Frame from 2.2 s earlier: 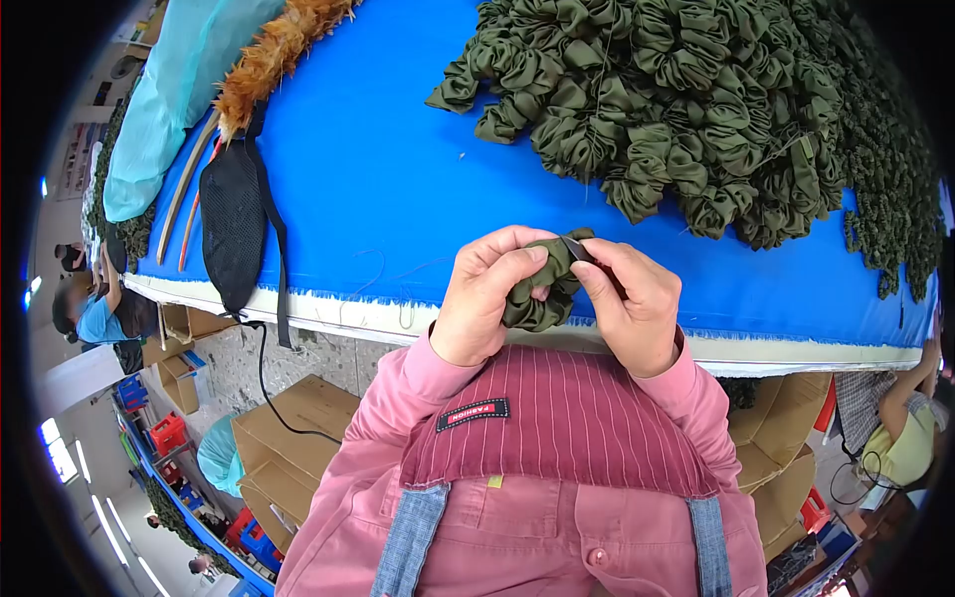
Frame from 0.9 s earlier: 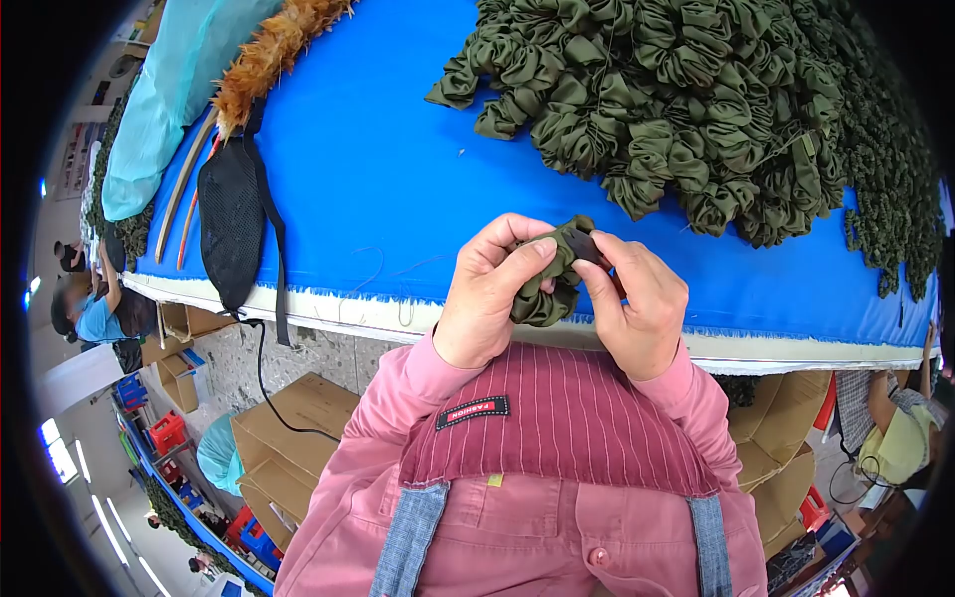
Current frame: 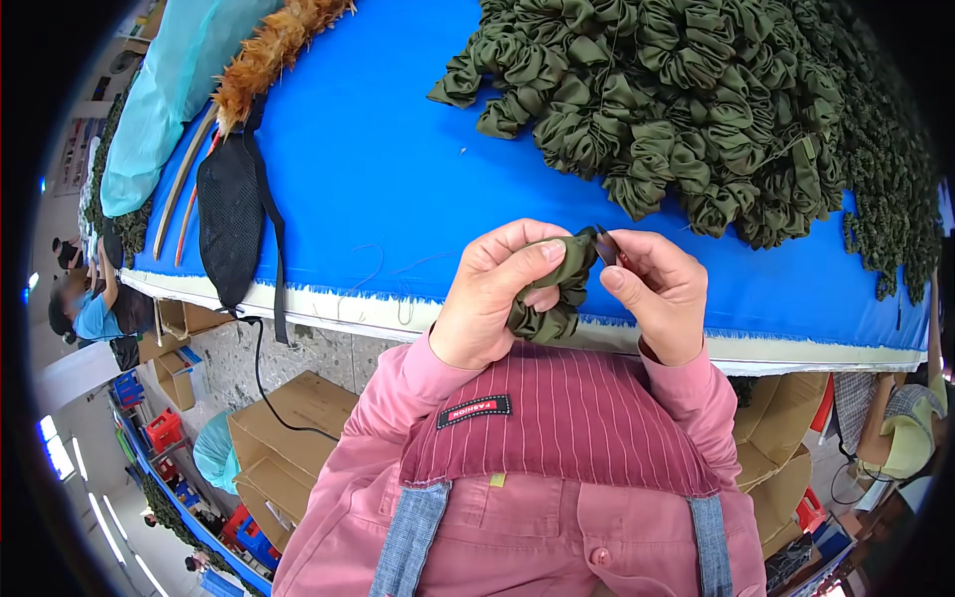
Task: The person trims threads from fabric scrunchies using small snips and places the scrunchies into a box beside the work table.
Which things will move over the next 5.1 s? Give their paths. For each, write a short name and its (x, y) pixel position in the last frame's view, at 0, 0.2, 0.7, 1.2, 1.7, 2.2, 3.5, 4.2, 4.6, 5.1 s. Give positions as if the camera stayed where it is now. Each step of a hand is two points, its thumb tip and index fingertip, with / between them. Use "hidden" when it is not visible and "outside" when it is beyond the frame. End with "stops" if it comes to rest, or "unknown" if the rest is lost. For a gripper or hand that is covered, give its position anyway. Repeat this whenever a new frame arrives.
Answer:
small thread snips: (610, 251) (615, 257) (600, 254) (631, 254) (640, 247) (693, 235) (795, 449) (808, 348) (808, 364) (806, 325)
green fabric scrunchie: (554, 290) (551, 289) (546, 295) (545, 285) (599, 231) (608, 237) hidden hidden hidden hidden
left hand: (556, 250)/(566, 245) (551, 247)/(563, 241) (555, 253)/(567, 247) (544, 248)/(560, 241) (563, 248)/(577, 219) (571, 244)/(585, 210) (634, 67)/(627, 52) outside unknown
right hand: (601, 279)/(604, 239) (599, 276)/(605, 238) (604, 266)/(607, 240) (616, 270)/(617, 240) (605, 262)/(629, 208) (646, 266)/(647, 210) (800, 429)/(800, 429) (796, 330)/(791, 325) (801, 348)/(798, 342) (794, 308)/(789, 301)

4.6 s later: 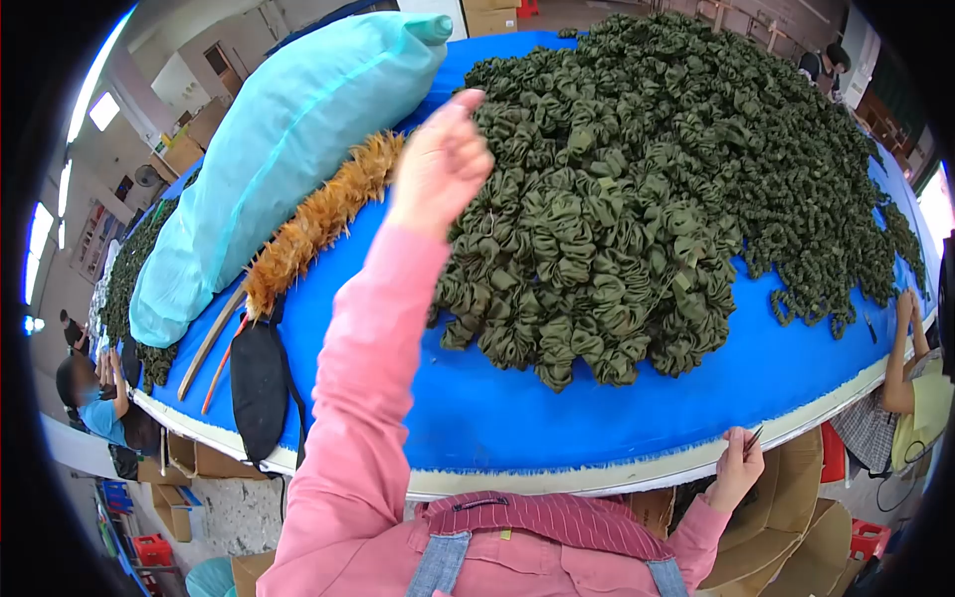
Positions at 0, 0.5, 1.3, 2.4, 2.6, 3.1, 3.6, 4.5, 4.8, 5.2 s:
small thread snips: (751, 442) (732, 414) (717, 419) (618, 382) (606, 391) (573, 413) (537, 435) (532, 409) (524, 405) (542, 391)
green fabric scrunchie: (555, 367) (555, 367) (555, 367) (493, 401) (494, 429) (505, 414) (528, 404) (525, 399) (527, 391) (511, 389)
left hand: (461, 105)/(478, 93) (411, 568)/(418, 565) (413, 495)/(365, 454) (484, 423)/(469, 403) (484, 455)/(463, 437) (472, 429)/(460, 400) (531, 422)/(537, 401) (510, 398)/(506, 396) (514, 400)/(508, 399) (488, 408)/(482, 405)
right hand: (738, 433)/(735, 430) (716, 407)/(712, 403) (699, 413)/(695, 408) (601, 381)/(607, 361) (575, 406)/(579, 388) (525, 433)/(528, 427) (543, 426)/(538, 416) (536, 421)/(540, 396) (536, 417)/(534, 391) (542, 407)/(545, 385)

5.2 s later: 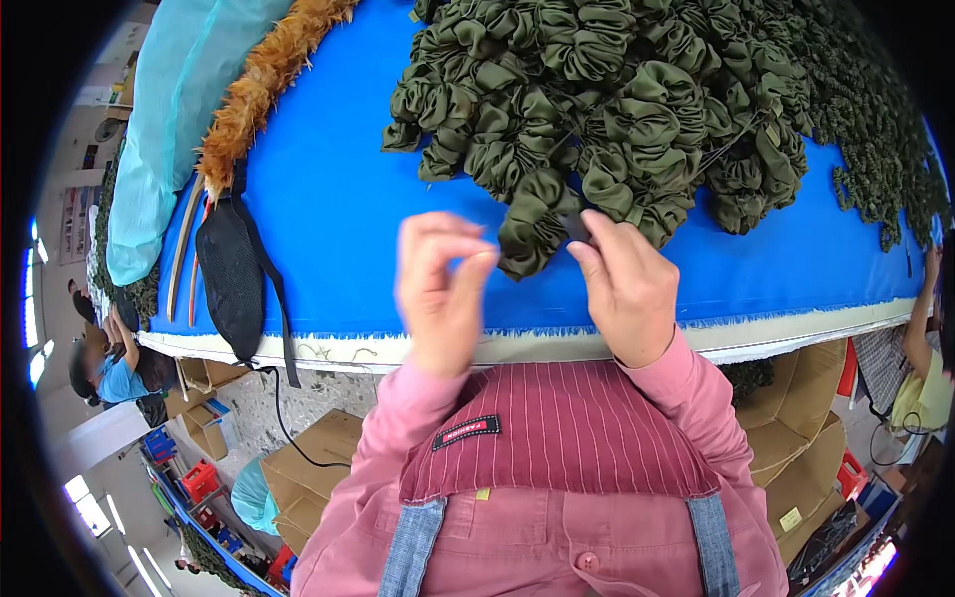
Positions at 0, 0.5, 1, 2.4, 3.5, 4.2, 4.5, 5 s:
small thread snips: (577, 228) (599, 215) (582, 232) (574, 225) (642, 256) (733, 345) (823, 417) (801, 312)
green fabric scrunchie: (534, 224) (535, 214) (528, 257) (530, 242) (563, 225) (609, 345) (793, 368) hidden
left hand: (500, 254)/(491, 249) (525, 215)/(495, 188) (519, 253)/(524, 226) (525, 251)/(540, 228) (503, 244)/(523, 208) (573, 343)/(587, 278) (686, 209)/(692, 140) (418, 146)/(385, 101)
right hand: (577, 252)/(583, 220) (589, 239)/(601, 206) (577, 254)/(579, 229) (582, 241)/(577, 229) (579, 285)/(582, 226) (677, 369)/(678, 352) (811, 395)/(811, 386) (775, 293)/(776, 281)

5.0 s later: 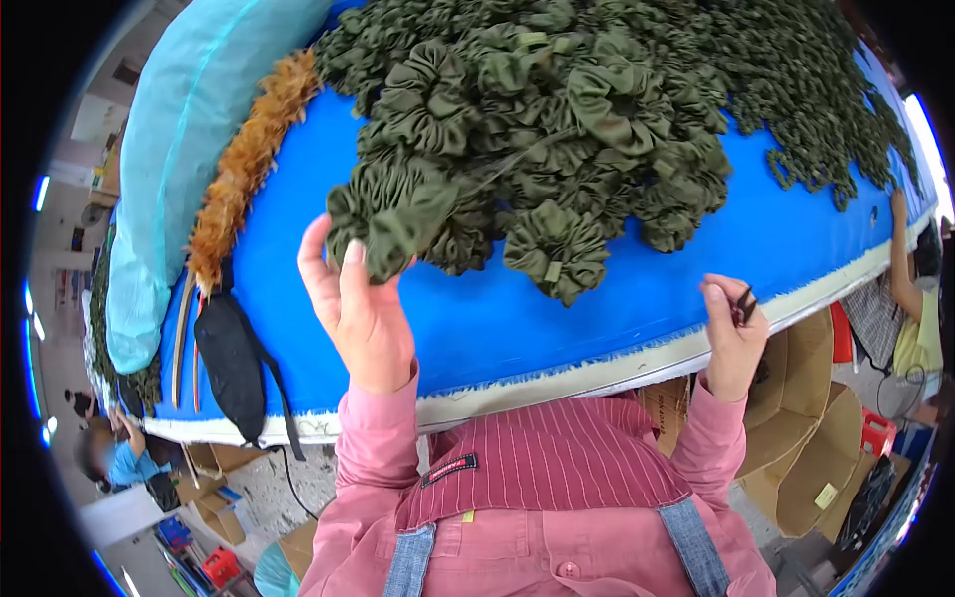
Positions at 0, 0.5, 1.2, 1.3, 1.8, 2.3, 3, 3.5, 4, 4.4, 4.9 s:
small thread snips: (743, 306) (524, 295) (519, 278) (517, 278) (535, 251) (527, 326) (480, 332) (492, 328) (506, 329) (570, 304) (554, 326)
green fabric scrunchie: (385, 216) (434, 299) (494, 305) (494, 309) (490, 319) (474, 333) (481, 333) (472, 332) (490, 341) (491, 336) (488, 318)
left hand: (358, 250)/(329, 216) (390, 321)/(389, 297) (495, 310)/(475, 288) (499, 312)/(482, 294) (480, 306)/(474, 298) (423, 313)/(425, 310) (428, 312)/(431, 307) (432, 311)/(434, 304) (469, 313)/(469, 304) (341, 392)/(322, 378) (528, 345)/(504, 311)
right hand: (712, 296)/(711, 285) (501, 298)/(495, 279) (495, 288)/(491, 287) (492, 288)/(487, 288) (506, 267)/(497, 259) (520, 352)/(509, 308) (487, 345)/(483, 319) (499, 344)/(498, 318) (523, 342)/(518, 318) (561, 324)/(563, 298) (551, 342)/(550, 320)

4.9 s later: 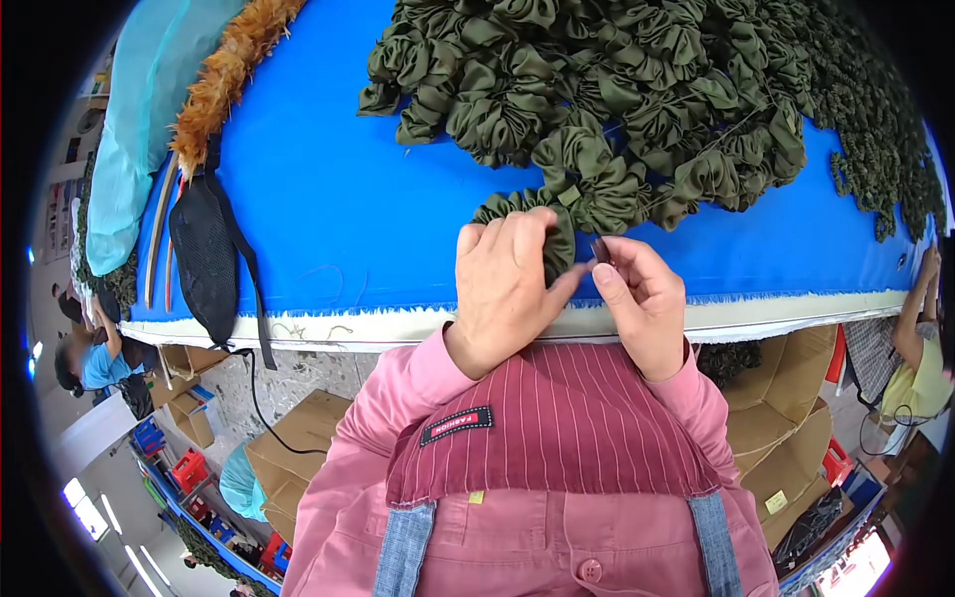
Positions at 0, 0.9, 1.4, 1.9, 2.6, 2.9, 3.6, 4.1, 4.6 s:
small thread snips: (603, 254) (555, 264) (559, 267) (554, 265) (559, 270) (589, 260) (750, 311) (771, 408) (797, 323)
green fabric scrunchie: (530, 227) (504, 267) (505, 264) (497, 261) (505, 261) (502, 269) (632, 314) (730, 409) hidden
left hand: (565, 270)/(550, 222) (510, 265)/(509, 252) (511, 272)/(508, 254) (512, 281)/(514, 259) (517, 287)/(521, 264) (508, 284)/(509, 263) (462, 276)/(481, 186) (666, 340)/(695, 273) (655, 214)/(656, 198)
right hand: (596, 273)/(599, 245) (549, 284)/(555, 256) (566, 287)/(556, 264) (560, 287)/(551, 269) (564, 284)/(554, 264) (574, 283)/(574, 250) (726, 320)/(717, 287) (736, 402)/(748, 385) (776, 302)/(773, 280)

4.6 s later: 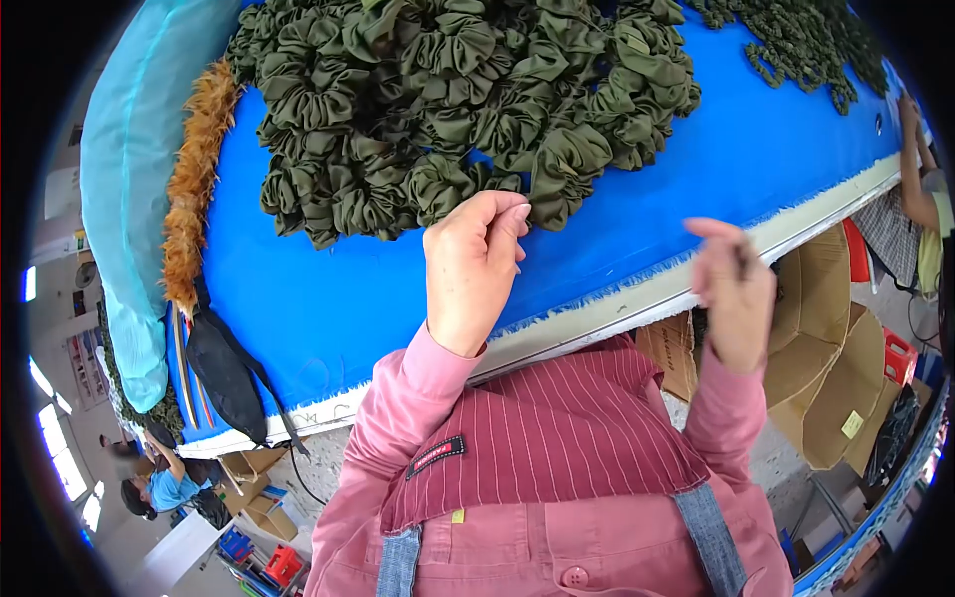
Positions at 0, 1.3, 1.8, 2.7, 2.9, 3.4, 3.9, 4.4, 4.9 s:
small thread snips: (742, 261) (553, 229) (583, 227) (597, 216) (583, 231) (569, 233) (574, 231) (652, 213) (734, 197)
green fabric scrunchie: (564, 173) (569, 182) (562, 164) (539, 247) (528, 253) (530, 256) (534, 254) (543, 262) (613, 249)
left hand: (522, 223)/(518, 206) (521, 234)/(526, 231) (520, 268)/(527, 267) (535, 232)/(532, 218) (529, 254)/(525, 238) (531, 256)/(529, 241) (530, 258)/(532, 240) (522, 250)/(497, 195) (493, 291)/(504, 206)
right hand: (703, 250)/(693, 226) (564, 240)/(568, 215) (581, 242)/(589, 213) (584, 238)/(584, 204) (583, 252)/(581, 226) (577, 247)/(574, 229) (584, 244)/(578, 240) (570, 286)/(585, 223) (679, 234)/(660, 194)

